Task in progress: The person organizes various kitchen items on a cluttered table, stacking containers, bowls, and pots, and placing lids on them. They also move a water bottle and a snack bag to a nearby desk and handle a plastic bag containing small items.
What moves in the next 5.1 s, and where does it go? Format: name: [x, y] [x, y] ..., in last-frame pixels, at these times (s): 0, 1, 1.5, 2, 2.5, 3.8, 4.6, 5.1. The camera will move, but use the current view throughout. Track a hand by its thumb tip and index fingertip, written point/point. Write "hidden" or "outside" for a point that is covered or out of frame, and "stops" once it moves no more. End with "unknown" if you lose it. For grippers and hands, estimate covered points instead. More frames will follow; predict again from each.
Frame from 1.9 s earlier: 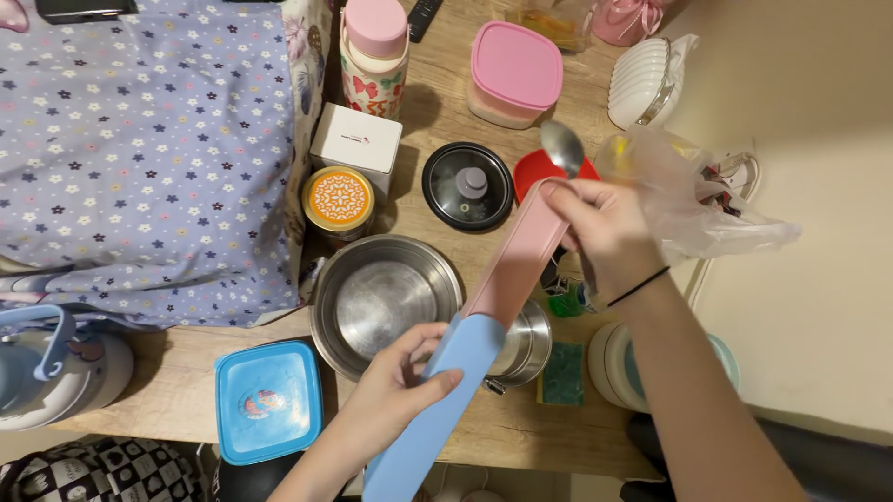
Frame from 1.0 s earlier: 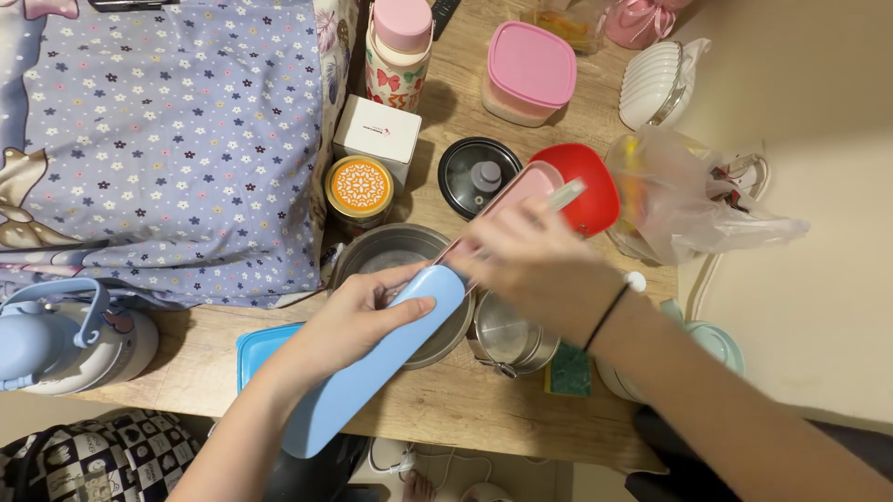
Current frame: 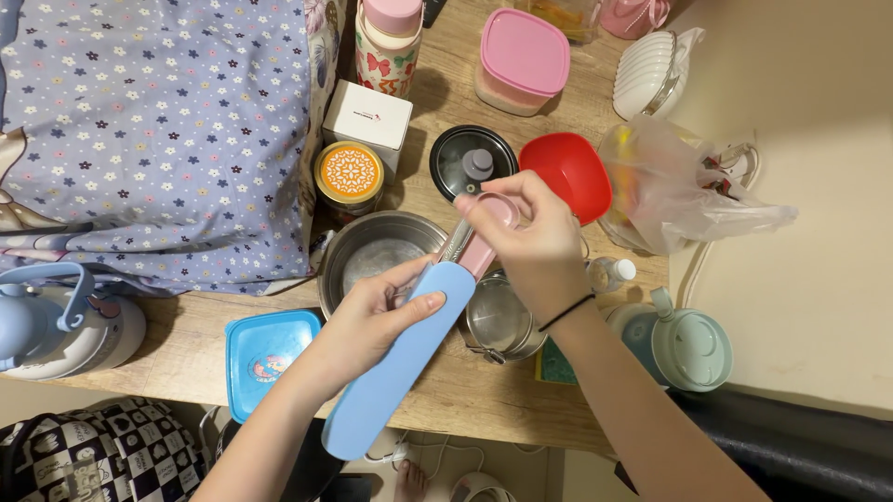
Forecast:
blue and pink cutlery case: [416, 330] [408, 346] [352, 312] [332, 331] [319, 339] [306, 334] [317, 316] [256, 297]
pink lunch box with blue lid: [269, 361] [269, 361] [269, 361] [288, 377] [251, 347] [226, 359] [181, 357] [307, 356]
left hand: [440, 298]/[447, 262] [440, 275]/[428, 242] [343, 338]/[359, 281] [296, 362]/[269, 320] [259, 322]/[227, 290] [229, 361]/[198, 347] [180, 358]/[150, 333] [291, 358]/[273, 324]
right hand: [474, 203]/[481, 196] [454, 259]/[444, 229] [407, 343]/[408, 311] [379, 369]/[384, 345] [360, 386]/[365, 361] [352, 375]/[355, 352] [340, 340]/[348, 327] [396, 337]/[372, 335]

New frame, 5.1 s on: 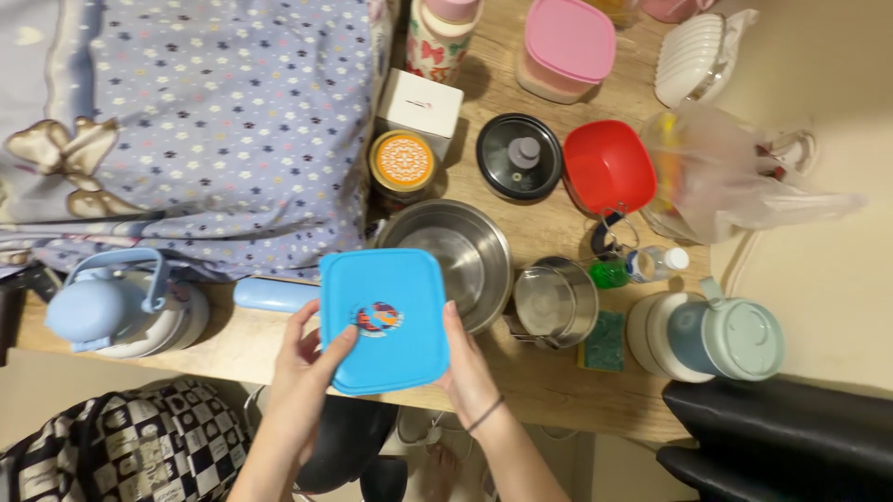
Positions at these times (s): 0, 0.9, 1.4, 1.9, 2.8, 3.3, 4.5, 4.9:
pink lunch box with blue lid: [384, 321] [521, 384] [499, 383] [576, 397] [740, 342] [734, 328] [659, 358] [653, 366]
tumbler with mint green lid: [730, 336] [730, 336] [730, 336] [730, 336] [706, 320] [691, 324] [792, 329] [791, 339]
left hand: [351, 332]/[327, 301] [522, 373]/[508, 354] [504, 381]/[492, 361] [571, 417]/[546, 406] [706, 335]/[684, 326] [710, 323]/[661, 287] [758, 294]/[738, 280] [766, 309]/[746, 296]
right hand: [448, 310]/[420, 311] [549, 392]/[540, 386] [526, 393]/[532, 390] [624, 404]/[639, 403] [797, 363]/[771, 357] [783, 361]/[749, 346] [707, 348]/[694, 343] [711, 359]/[693, 353]

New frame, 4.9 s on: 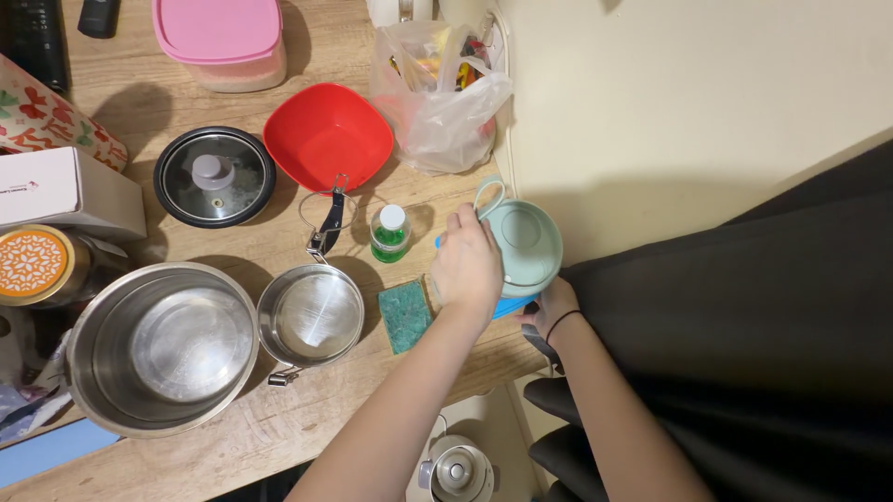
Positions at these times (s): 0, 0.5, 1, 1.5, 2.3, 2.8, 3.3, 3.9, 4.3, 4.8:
pink lunch box with blue lid: [508, 301] [472, 269] [472, 269] [472, 269] [472, 269] hidden hidden hidden hidden hidden
small black remote: [99, 17] [99, 17] [99, 17] [99, 17] [99, 17] [99, 17] [99, 17] [99, 17] [134, 17] [65, 69]
patterned bottle with pink cap: [49, 119] [49, 119] [49, 119] [49, 119] [49, 119] [38, 124] outside [8, 123] stops
left hand: [488, 223]/[471, 217] [431, 190]/[421, 179] [64, 233]/[123, 221] outside outside outside outside outside outside outside
right hand: [542, 269]/[530, 270] [549, 196]/[546, 180] [268, 188]/[260, 196] [88, 271]/[75, 238] outside outside outside [65, 38]/[73, 25] [128, 63]/[119, 45] [64, 82]/[39, 55]

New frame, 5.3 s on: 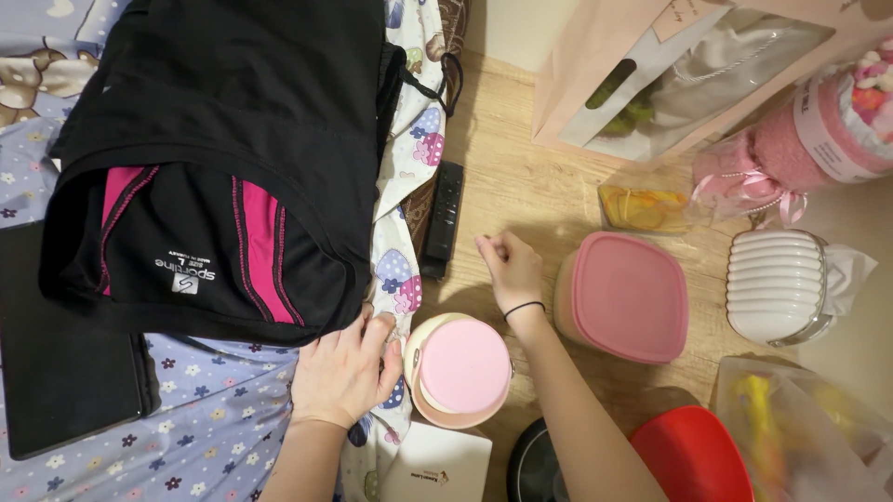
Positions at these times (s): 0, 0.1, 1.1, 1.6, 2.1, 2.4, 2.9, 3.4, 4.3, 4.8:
red plastic bowl: [694, 457] [694, 457] [694, 457] [694, 457] [693, 483] [738, 472] [719, 323] [725, 311] stops
patterned bottle with pink cap: [459, 368] [459, 368] [459, 368] [459, 368] [459, 368] [459, 368] [459, 368] [460, 367] [621, 267] [647, 301]
left hand: [393, 341]/[384, 320] [395, 342]/[386, 321] [399, 352]/[387, 331] [397, 345]/[384, 323] [395, 345]/[380, 325] [394, 342]/[379, 322] [397, 345]/[383, 324] [404, 342]/[389, 320] [403, 339]/[383, 315] [408, 326]/[385, 306]
right hand: [479, 239]/[489, 250] [501, 244]/[501, 260] [614, 333]/[629, 314] [639, 346]/[659, 312] [617, 417]/[633, 439] [668, 415]/[678, 439] [639, 317]/[648, 323] [477, 455]/[492, 336] [629, 276]/[669, 205] [651, 372]/[660, 352]

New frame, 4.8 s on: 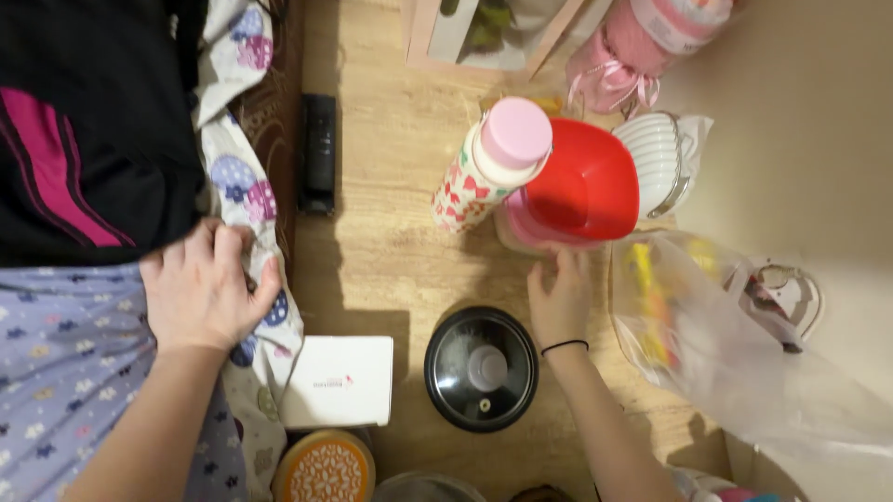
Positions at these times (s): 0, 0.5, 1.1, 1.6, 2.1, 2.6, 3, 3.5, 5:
black-rimmed glass pot lid: [481, 368] [491, 362] [521, 361] stops
plastic bag of snacks: [726, 335] [726, 335] [726, 335] [688, 373] [720, 422] [789, 447] [828, 453] [781, 433] [730, 455]
left hand: [270, 259]/[241, 242] [273, 250]/[237, 248] [249, 315]/[229, 290] [784, 422]/[764, 395] [653, 428]/[681, 377] [759, 304]/[710, 302] [852, 379]/[820, 356] [848, 338]/[831, 313] [819, 381]/[762, 366]
right hand: [537, 272]/[542, 252] [533, 354]/[533, 347] [571, 322]/[585, 305] [713, 437]/[708, 426] outside outside outside outside [827, 446]/[870, 373]

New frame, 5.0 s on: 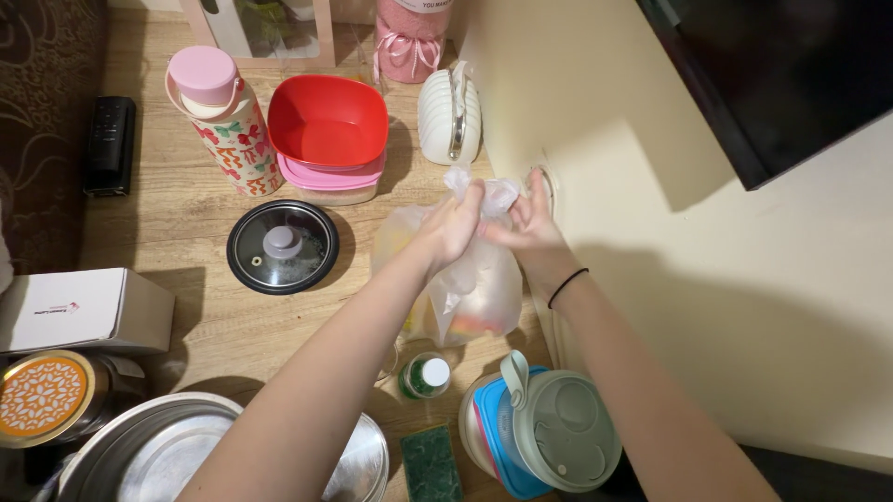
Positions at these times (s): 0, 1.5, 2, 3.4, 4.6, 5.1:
black-rimmed glass pot lid: [283, 247] [283, 247] [283, 247] [283, 247] [262, 257] [97, 332]
plastic bag of snacks: [460, 272] [466, 275] [470, 289] [497, 220] stops
left hand: [478, 181]/[477, 197] [463, 227]/[461, 226] [443, 268]/[432, 268] [230, 199]/[248, 204] [197, 322]/[233, 322] [93, 338]/[145, 307]
right hand: [484, 226]/[525, 169] [526, 206]/[521, 216] [546, 257]/[545, 277] [391, 257]/[399, 233] [318, 282]/[320, 279] [274, 334]/[270, 337]

